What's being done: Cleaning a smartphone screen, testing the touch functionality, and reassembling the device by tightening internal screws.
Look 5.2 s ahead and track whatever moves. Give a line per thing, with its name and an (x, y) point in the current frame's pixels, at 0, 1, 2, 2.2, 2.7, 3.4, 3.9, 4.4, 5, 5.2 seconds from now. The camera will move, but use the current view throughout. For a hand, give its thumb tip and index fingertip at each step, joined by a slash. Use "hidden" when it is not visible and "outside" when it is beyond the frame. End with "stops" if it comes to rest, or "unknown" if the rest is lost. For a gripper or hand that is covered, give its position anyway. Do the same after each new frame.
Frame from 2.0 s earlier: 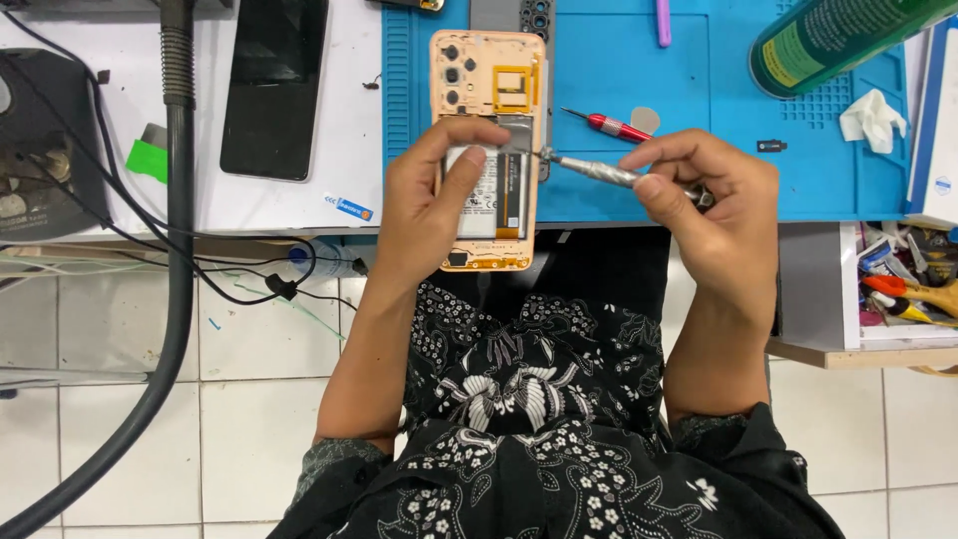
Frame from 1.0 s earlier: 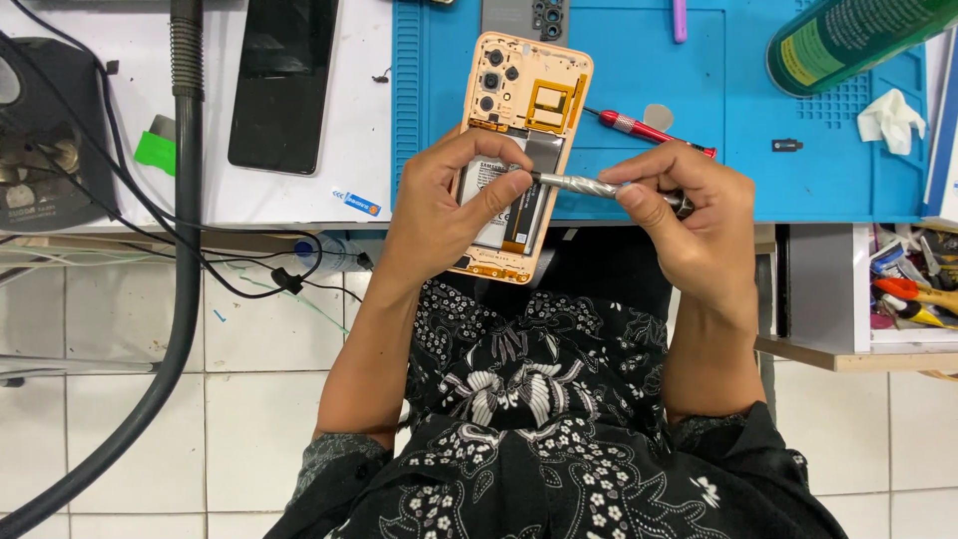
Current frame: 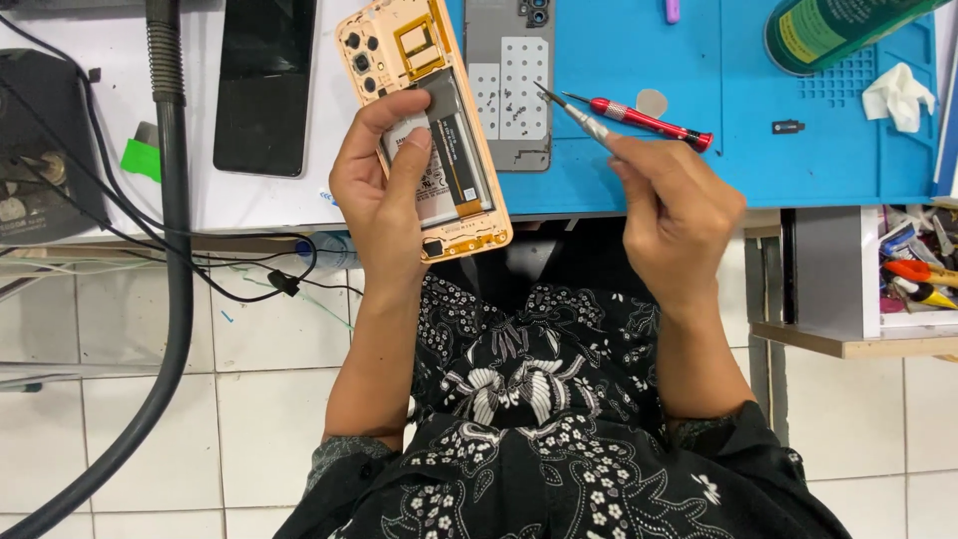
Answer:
peach smartphone with exposed battery: (424, 126) (423, 128) (437, 128) (502, 179) (555, 204) stops
silver precision screwdriver: (617, 144) (634, 160) (756, 212) (743, 220) (698, 220) (692, 225) (685, 240) (692, 243) (683, 240) (684, 240)
left hand: (420, 131)/(418, 102) (425, 132)/(420, 104) (441, 139)/(444, 129) (516, 200)/(517, 178) (571, 226)/(577, 205) (571, 227)/(568, 225) (573, 237)/(572, 217) (547, 213)/(471, 122) (551, 221)/(492, 131) (550, 221)/(491, 129)
right hand: (624, 154)/(612, 142) (647, 172)/(636, 160) (789, 193)/(787, 206) (795, 204)/(784, 207) (749, 204)/(738, 208) (741, 213)/(733, 215) (715, 247)/(711, 228) (708, 245)/(710, 260) (684, 250)/(690, 249) (685, 250)/(690, 248)

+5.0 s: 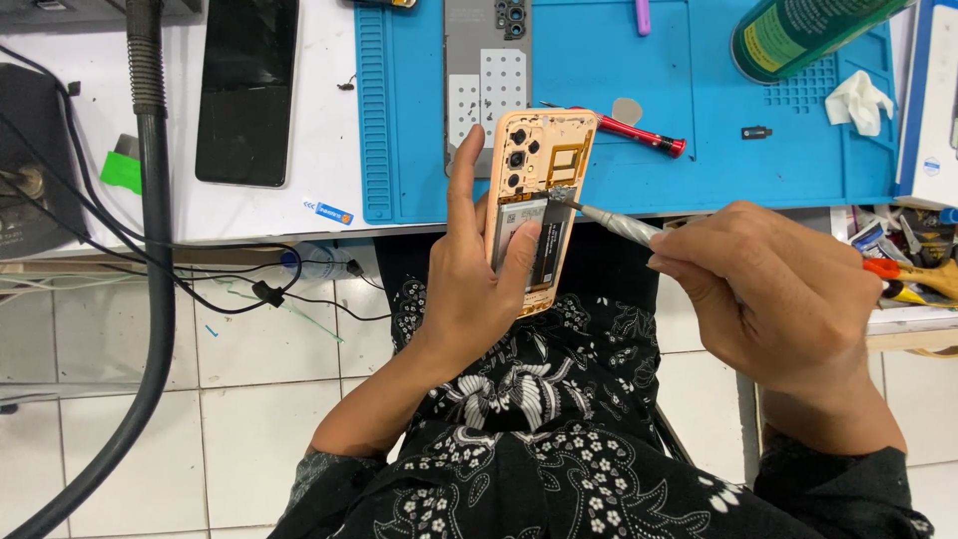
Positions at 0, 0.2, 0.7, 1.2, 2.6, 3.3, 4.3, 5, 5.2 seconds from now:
silver precision screwdriver: (656, 238) (657, 238) (649, 231) (637, 231) (604, 181) stops
left hand: (530, 223)/(471, 137) (530, 223)/(470, 134) (531, 219)/(478, 132) (527, 220)/(489, 138) (530, 212)/(513, 159) stops
right hand: (657, 248)/(662, 246) (657, 247)/(662, 245) (650, 250)/(657, 239) (639, 256)/(643, 236) (573, 211)/(669, 188) (578, 196)/(609, 146) (571, 210)/(640, 169) (576, 196)/(649, 166) (591, 205)/(601, 151)

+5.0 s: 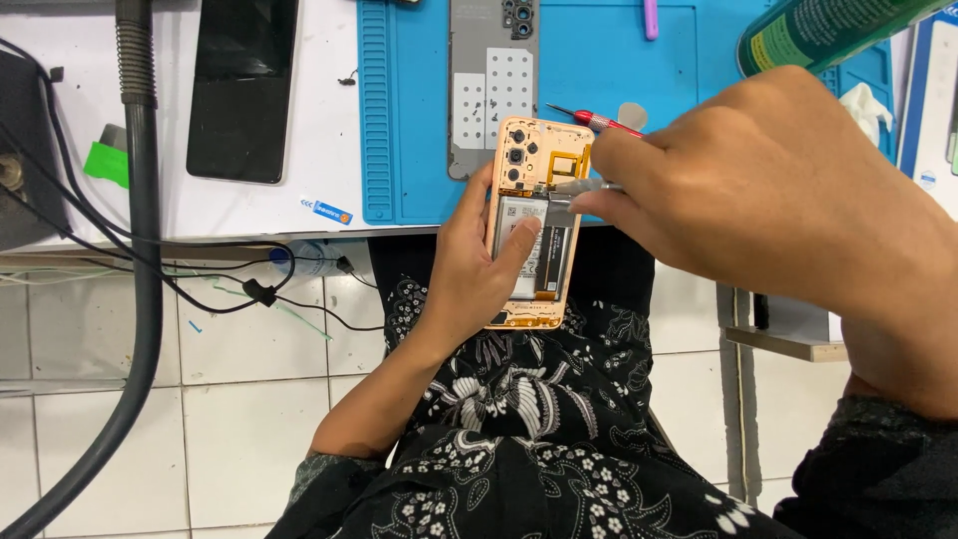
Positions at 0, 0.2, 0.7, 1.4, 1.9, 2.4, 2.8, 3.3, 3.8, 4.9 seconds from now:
peach smartphone with exposed battery: (534, 223) (534, 225) (533, 224) (534, 221) (531, 227) (548, 237) (540, 237) stops
silver precision screwdriver: (617, 187) (614, 186) (619, 179) (613, 194) (688, 187) (681, 226) (677, 232) (700, 227) (697, 230) (688, 243)
left hand: (538, 215)/(524, 161) (539, 217)/(524, 164) (537, 218)/(521, 162) (538, 215)/(520, 160) (528, 222)/(514, 162) (564, 249)/(563, 233) (540, 243)/(546, 242) (548, 245)/(548, 237) (550, 246)/(552, 240) (544, 244)/(556, 211)
right hand: (588, 203)/(664, 174) (603, 213)/(615, 158) (598, 203)/(605, 143) (591, 192)/(649, 196) (669, 198)/(670, 188) (670, 228)/(667, 228) (667, 235)/(665, 228) (690, 228)/(687, 219) (682, 237)/(684, 221) (746, 250)/(704, 257)

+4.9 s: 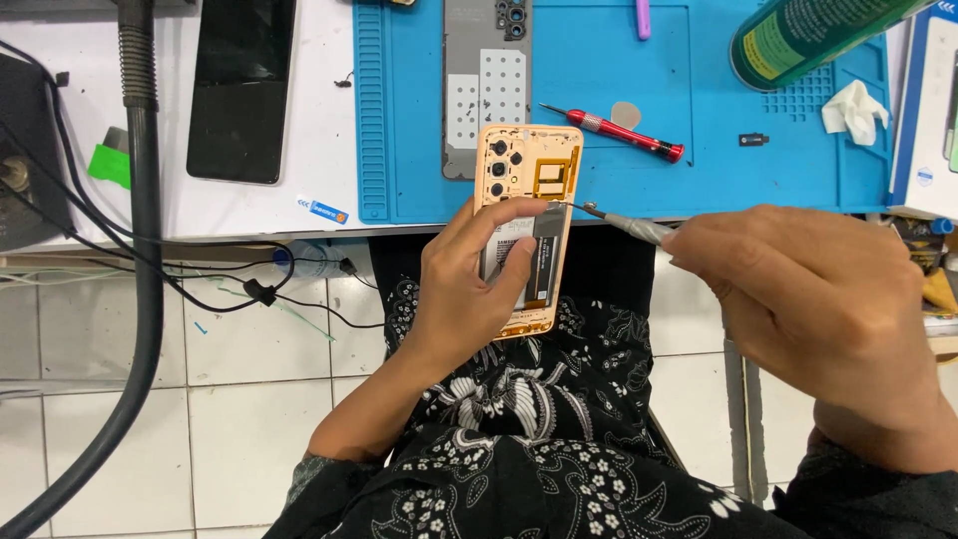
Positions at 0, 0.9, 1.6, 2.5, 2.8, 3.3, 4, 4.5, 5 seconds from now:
right hand: (724, 243)/(683, 251) (651, 276)/(718, 249) (649, 267)/(718, 253) (629, 271)/(655, 211) (617, 274)/(657, 216) (633, 253)/(659, 221) (631, 260)/(647, 195) (633, 239)/(669, 233) (629, 239)/(676, 231)

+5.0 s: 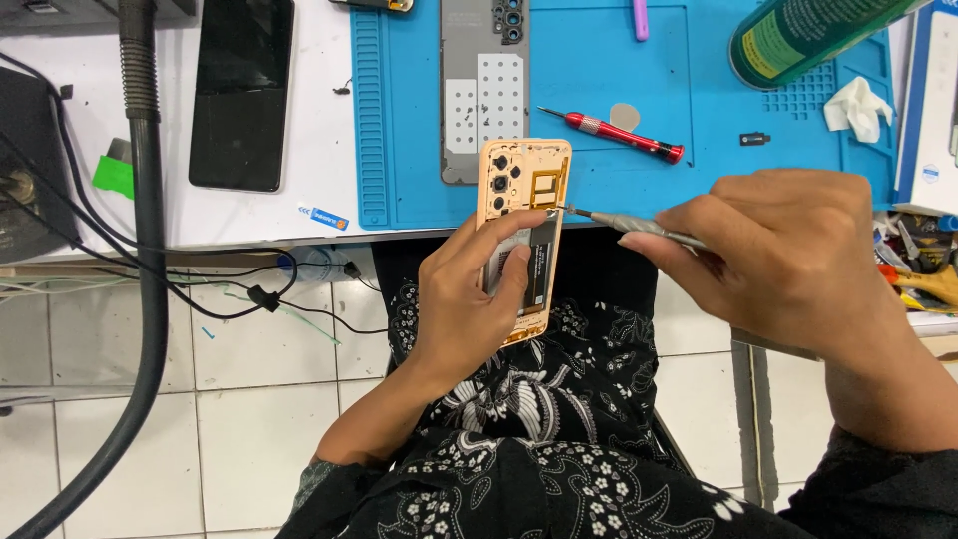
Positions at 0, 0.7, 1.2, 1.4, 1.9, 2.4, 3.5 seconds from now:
right hand: (627, 242)/(674, 233) (625, 257)/(662, 229) (626, 251)/(663, 221) (633, 244)/(657, 230) (627, 244)/(639, 216) (624, 250)/(665, 233) (658, 260)/(669, 240)

